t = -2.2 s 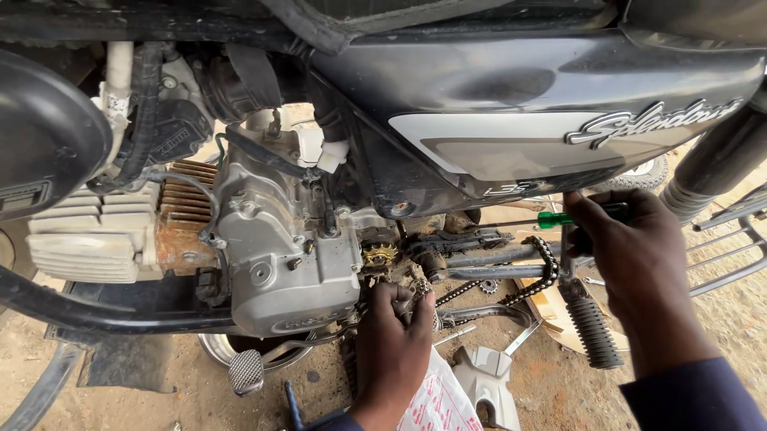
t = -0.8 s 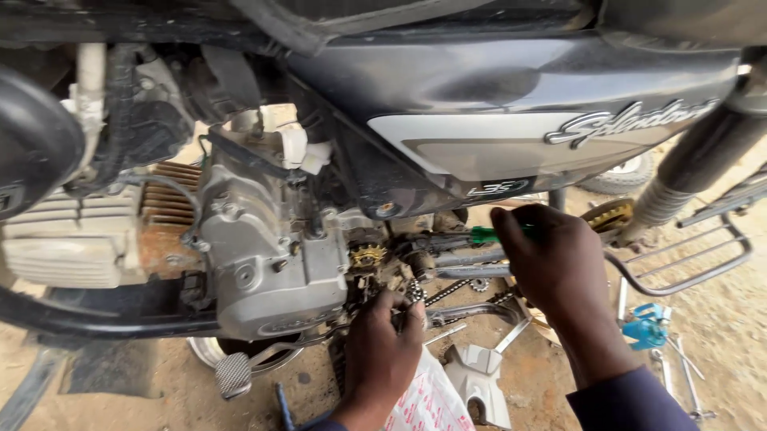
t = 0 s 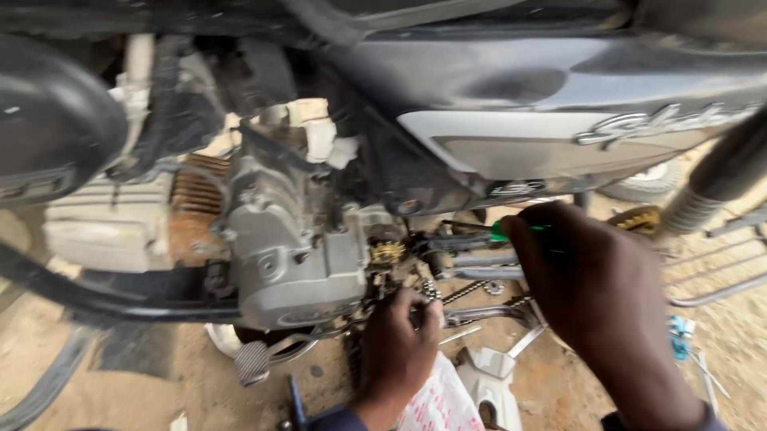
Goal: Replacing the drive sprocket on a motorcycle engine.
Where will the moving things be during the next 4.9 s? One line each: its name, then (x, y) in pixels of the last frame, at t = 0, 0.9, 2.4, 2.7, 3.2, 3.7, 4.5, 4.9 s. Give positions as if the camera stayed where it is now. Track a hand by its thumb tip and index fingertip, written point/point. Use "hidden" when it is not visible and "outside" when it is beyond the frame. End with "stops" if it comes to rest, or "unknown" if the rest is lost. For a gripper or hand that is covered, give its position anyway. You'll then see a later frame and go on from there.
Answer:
green-handled screwdriver: (499, 231) (499, 223) (516, 231) (516, 237) (486, 240) (480, 239) (502, 236) (497, 236)
right hand: (509, 224)/(521, 222) (511, 212)/(517, 210) (522, 213)/(543, 230) (523, 218)/(536, 226) (510, 219)/(513, 232) (500, 218)/(512, 225) (520, 215)/(534, 225) (520, 213)/(532, 224)

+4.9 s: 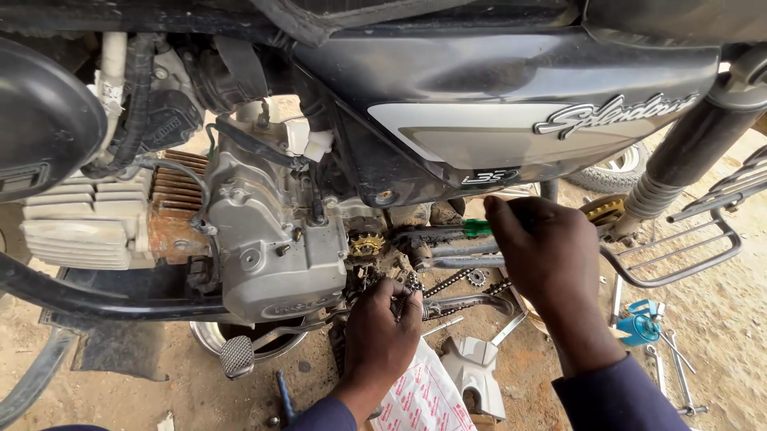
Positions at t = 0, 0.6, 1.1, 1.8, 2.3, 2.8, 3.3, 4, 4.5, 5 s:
green-handled screwdriver: (471, 227) (484, 225) (430, 254) (478, 227) (471, 227) (520, 230) (537, 232) (442, 277) (487, 278) (440, 294)
metal drive chain: (447, 283) (447, 282) (432, 287) (447, 282) (447, 284) (449, 283) (447, 283) (511, 278) (449, 284) (453, 280)
right hand: (491, 204)/(504, 215) (494, 201)/(507, 211) (435, 228)/(452, 247) (493, 201)/(504, 220) (491, 196)/(499, 218) (530, 197)/(538, 215) (518, 228)/(525, 233) (436, 296)/(443, 269) (485, 285)/(493, 272) (446, 306)/(456, 289)

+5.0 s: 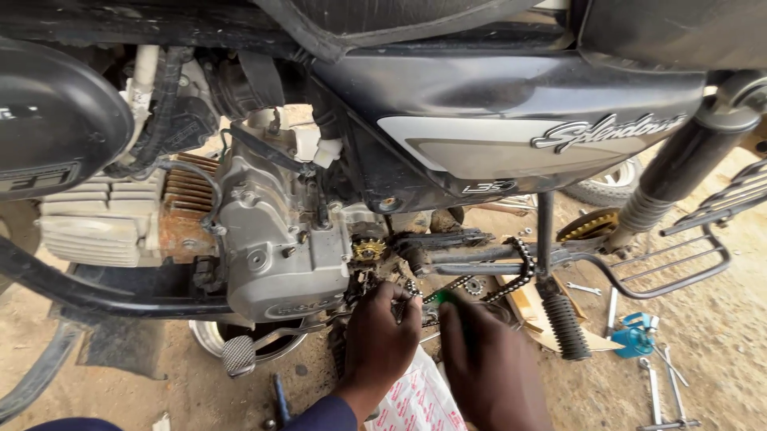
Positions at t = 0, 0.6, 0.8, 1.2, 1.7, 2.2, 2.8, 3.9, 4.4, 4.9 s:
green-handled screwdriver: (441, 298) (443, 291) (431, 298) (408, 287) (409, 291) (412, 301) (399, 307) (407, 305) (411, 309) (415, 313)
metal drive chain: (453, 285) (462, 283) (460, 283) (456, 288) (454, 289) (438, 293) (436, 293) (432, 294) (439, 291) (448, 290)
left hand: (416, 298)/(407, 302) (416, 301)/(392, 285) (413, 303)/(391, 286) (416, 305)/(394, 284) (412, 302)/(398, 292) (404, 290)/(418, 299) (400, 286)/(407, 302) (402, 283)/(420, 287) (410, 283)/(422, 296) (414, 290)/(418, 306)
right hand: (447, 310)/(456, 294) (437, 307)/(445, 284) (430, 315)/(442, 284) (404, 306)/(414, 268) (403, 306)/(413, 291) (406, 326)/(419, 281) (400, 342)/(411, 285) (400, 343)/(416, 288) (406, 343)/(426, 286) (416, 344)/(430, 288)

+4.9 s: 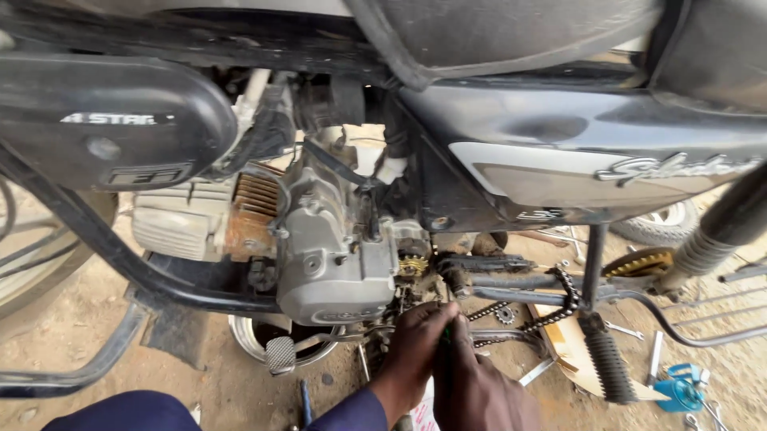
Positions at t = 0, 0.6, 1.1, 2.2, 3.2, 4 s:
green-handled screwdriver: (449, 330) (465, 338) hidden (461, 300) hidden (472, 376)
metal drive chain: (487, 311) (501, 316) (527, 323) (573, 325) (537, 311) (515, 321)
left hand: (451, 308)/(454, 324) (459, 316)/(462, 348) (423, 319)/(440, 343) (421, 318)/(429, 344) (421, 317)/(433, 336) (403, 352)/(367, 366)
right hand: (450, 361)/(465, 307) (465, 360)/(470, 311) (431, 333)/(430, 296) (472, 302)/(456, 302) (437, 299)/(438, 300) (480, 386)/(465, 366)

